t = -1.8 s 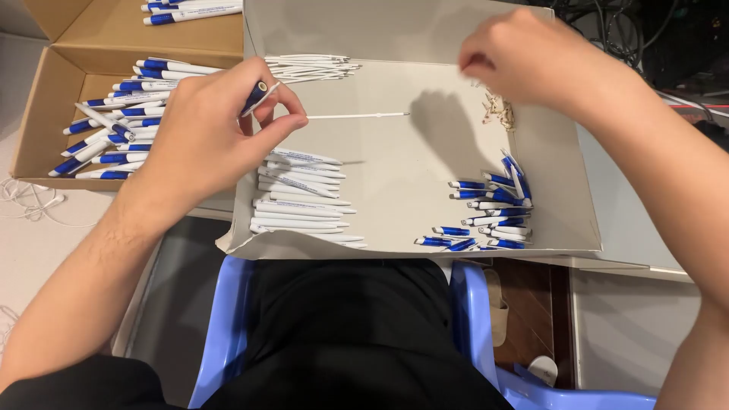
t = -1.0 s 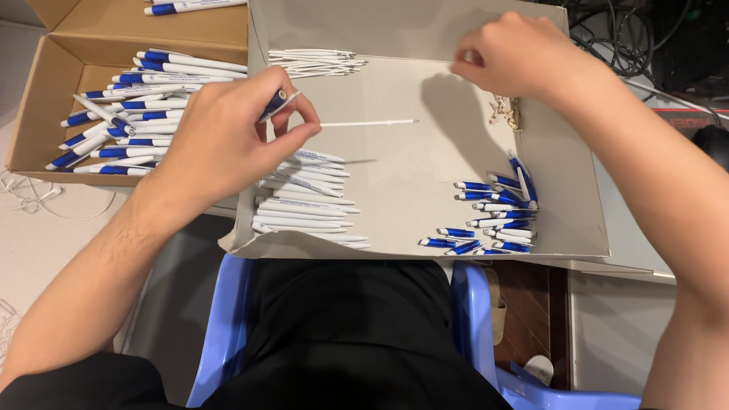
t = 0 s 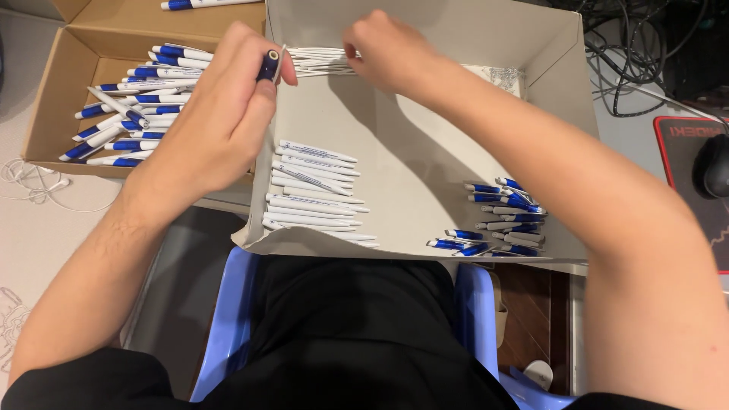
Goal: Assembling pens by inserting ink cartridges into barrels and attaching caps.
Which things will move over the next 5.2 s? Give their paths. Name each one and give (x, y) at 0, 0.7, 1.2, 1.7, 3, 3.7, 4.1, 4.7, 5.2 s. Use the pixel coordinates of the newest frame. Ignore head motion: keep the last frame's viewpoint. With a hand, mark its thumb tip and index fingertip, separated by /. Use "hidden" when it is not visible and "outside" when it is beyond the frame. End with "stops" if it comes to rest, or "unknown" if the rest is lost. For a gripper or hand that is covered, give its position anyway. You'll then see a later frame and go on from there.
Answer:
blue pen cap with white clip: (270, 65) (338, 77) (406, 78) (389, 118) (421, 186) (512, 216) (507, 213) hidden hidden
white pen barrel: (112, 102) (112, 102) (112, 102) (112, 102) (112, 102) (105, 100) (119, 109) outside (444, 144)
blue pen cap with white clip: (136, 117) (136, 117) (136, 117) (136, 117) (136, 117) (130, 125) (142, 120) outside (393, 141)
left hand: (261, 83)/(289, 84) (322, 80)/(322, 70) (395, 60)/(409, 59) (373, 113)/(375, 113) (396, 189)/(396, 155) (131, 107)/(142, 106) (132, 124)/(147, 119) outside (374, 148)/(379, 133)
right hand: (360, 58)/(358, 64) (380, 58)/(354, 82) (429, 102)/(410, 89) (506, 100)/(526, 100) (436, 196)/(433, 192) (528, 223)/(529, 219) (512, 223)/(549, 224) (477, 213)/(502, 188) (437, 143)/(422, 134)

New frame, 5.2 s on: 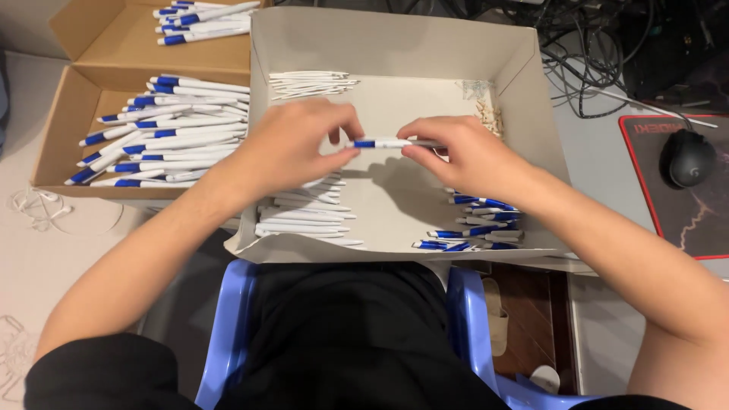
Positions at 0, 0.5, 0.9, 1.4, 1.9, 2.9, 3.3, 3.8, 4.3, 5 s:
white pen barrel: (408, 143) (399, 150) (400, 154) (400, 159) (399, 159) (401, 164) (394, 168) stops
blue pen cap with white clip: (363, 143) (358, 152) (362, 154) (360, 162) (357, 162) (356, 167) (354, 173) (361, 169) (366, 170) (368, 171)
left hand: (351, 153)/(353, 139) (351, 170)/(358, 150) (353, 161)/(357, 155) (362, 170)/(366, 156) (362, 168)/(357, 170) (361, 178)/(363, 164) (361, 180)/(354, 183) (362, 174)/(353, 183) stops
right hand: (408, 146)/(395, 139) (409, 148)/(410, 158) (412, 149)/(425, 167) (413, 155)/(424, 172) (410, 156)/(417, 172) (413, 173)/(413, 166) (408, 166)/(413, 177) (412, 176)/(411, 172) (410, 174)/(409, 172) (407, 170)/(409, 176)

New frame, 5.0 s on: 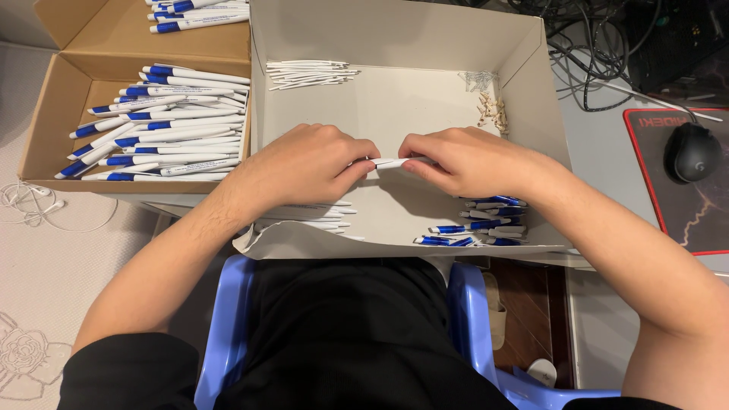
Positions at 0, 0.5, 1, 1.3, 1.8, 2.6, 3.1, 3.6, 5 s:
white pen barrel: (404, 163) (403, 164) (405, 164) (403, 164) (403, 164) (415, 160) (417, 150) (425, 141) (399, 143)
blue pen cap with white clip: (371, 164) (371, 165) (371, 165) (373, 164) (373, 164) (374, 162) (359, 140) (355, 130) (287, 101)
thin white ink cartridge: hidden hidden hidden hidden hidden hidden (382, 145) (386, 136) (333, 74)
left hand: (366, 163)/(359, 177) (364, 165)/(357, 178) (364, 164)/(358, 177) (365, 163)/(361, 175) (364, 162)/(362, 175) (365, 164)/(365, 171) (350, 143)/(352, 144) (353, 134)/(361, 133) (295, 106)/(294, 117)
right hand: (411, 163)/(412, 170) (409, 163)/(414, 170) (411, 169)/(414, 168) (408, 163)/(411, 172) (408, 163)/(407, 168) (416, 168)/(410, 156) (409, 153)/(399, 155) (412, 144)/(410, 147) (407, 151)/(388, 146)

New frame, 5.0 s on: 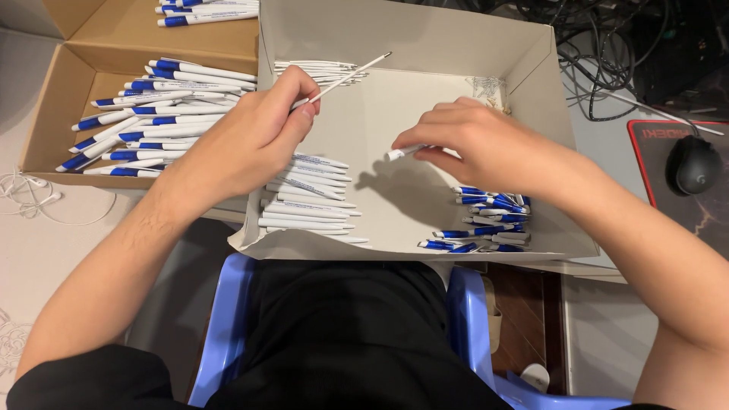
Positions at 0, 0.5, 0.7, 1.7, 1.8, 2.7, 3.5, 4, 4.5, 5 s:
white pen barrel: (410, 149) (430, 126) (395, 132) (332, 147) (335, 146) hidden (326, 157) stops
blue pen cap with white clip: (300, 104) (297, 105) (294, 100) (297, 102) (298, 101) (313, 120) (296, 113) (309, 123) (345, 133) (402, 120)
thin white ink cartridge: (347, 77) (346, 80) (345, 70) (350, 75) (353, 75) (376, 117) (364, 67) (310, 68) hidden hidden
left hand: (308, 109)/(306, 120) (304, 112)/(302, 119) (302, 106)/(303, 114) (306, 107)/(310, 112) (305, 108)/(308, 114) (328, 123)/(330, 125) (301, 132)/(316, 125) (296, 129)/(339, 114) (347, 139)/(348, 129) (414, 123)/(411, 113)
right hand: (417, 157)/(398, 151) (468, 112)/(465, 129) (410, 143)/(392, 133) (343, 152)/(345, 145) (347, 151)/(355, 144) (451, 63)/(493, 79) (394, 70)/(395, 79) (342, 60)/(347, 66) (380, 157)/(347, 134) (401, 147)/(390, 149)

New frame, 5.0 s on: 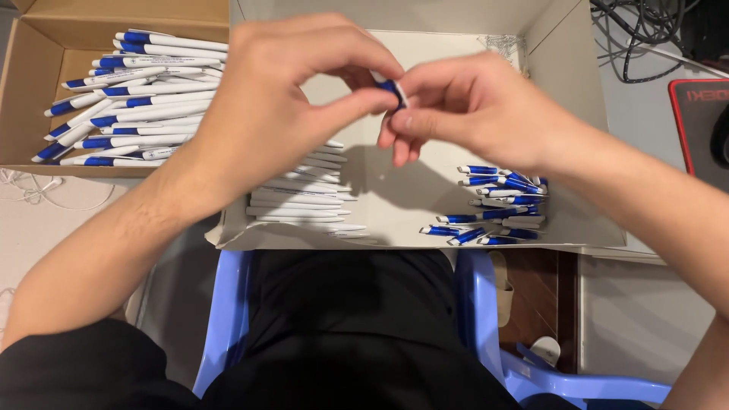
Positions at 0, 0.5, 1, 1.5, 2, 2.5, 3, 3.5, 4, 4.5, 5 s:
blue pen cap with white clip: (392, 92) (398, 72) (358, 50) (362, 75) (421, 118) (522, 180) (524, 183) hidden hidden hidden hidden
white and blue pen: (108, 80) (108, 80) (108, 80) (108, 80) (108, 80) hidden hidden hidden hidden (130, 71) (241, 94)
left hand: (405, 95)/(400, 84) (380, 53)/(390, 44) (326, 56)/(350, 21) (336, 85)/(363, 70) (396, 134)/(401, 126) (170, 35)/(154, 33) (137, 75)/(129, 75) (118, 70)/(128, 79) (102, 68)/(120, 86) (127, 73)/(117, 80) (257, 30)/(267, 9)
right hand: (393, 125)/(380, 128) (401, 107)/(381, 106) (481, 66)/(497, 73) (556, 61)/(557, 82) (412, 137)/(416, 146) (519, 191)/(520, 188) (519, 196)/(529, 199) (502, 168)/(506, 171) (466, 162)/(475, 165) (448, 145)/(456, 153) (436, 138)/(440, 143)

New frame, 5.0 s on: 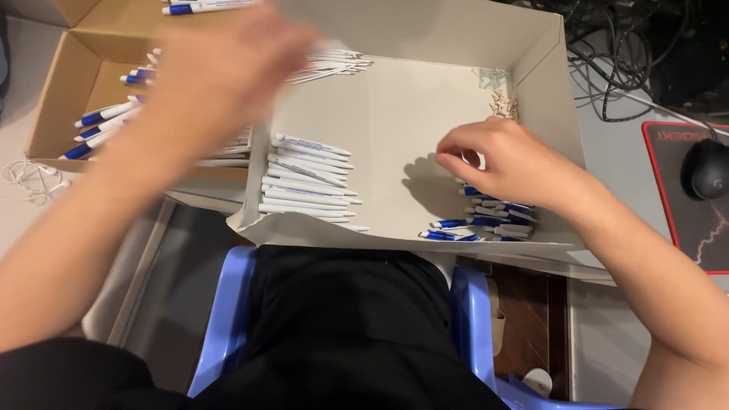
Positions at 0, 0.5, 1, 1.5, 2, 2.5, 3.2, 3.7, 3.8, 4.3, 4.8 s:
white and blue pen: (257, 108) (418, 146) (423, 135) (415, 139) (414, 140) (415, 140) (411, 153) (413, 152) (414, 153) stops
left hand: (295, 58)/(306, 42) (402, 154)/(411, 131) (387, 135)/(385, 134) (384, 147)/(383, 134) (388, 141)/(374, 154) (394, 141)/(363, 145) (386, 157)/(380, 184) (379, 163)/(383, 154) (380, 164)/(384, 158) (381, 166)/(390, 159) (381, 166)/(392, 158)
right hand: (441, 158)/(443, 163) (434, 150)/(423, 149) (443, 140)/(430, 136) (446, 135)/(443, 153) (448, 134)/(452, 158) (438, 150)/(419, 143) (433, 152)/(441, 164) (429, 156)/(434, 165) (432, 155)/(433, 161) (435, 153)/(444, 167) (438, 152)/(444, 171)

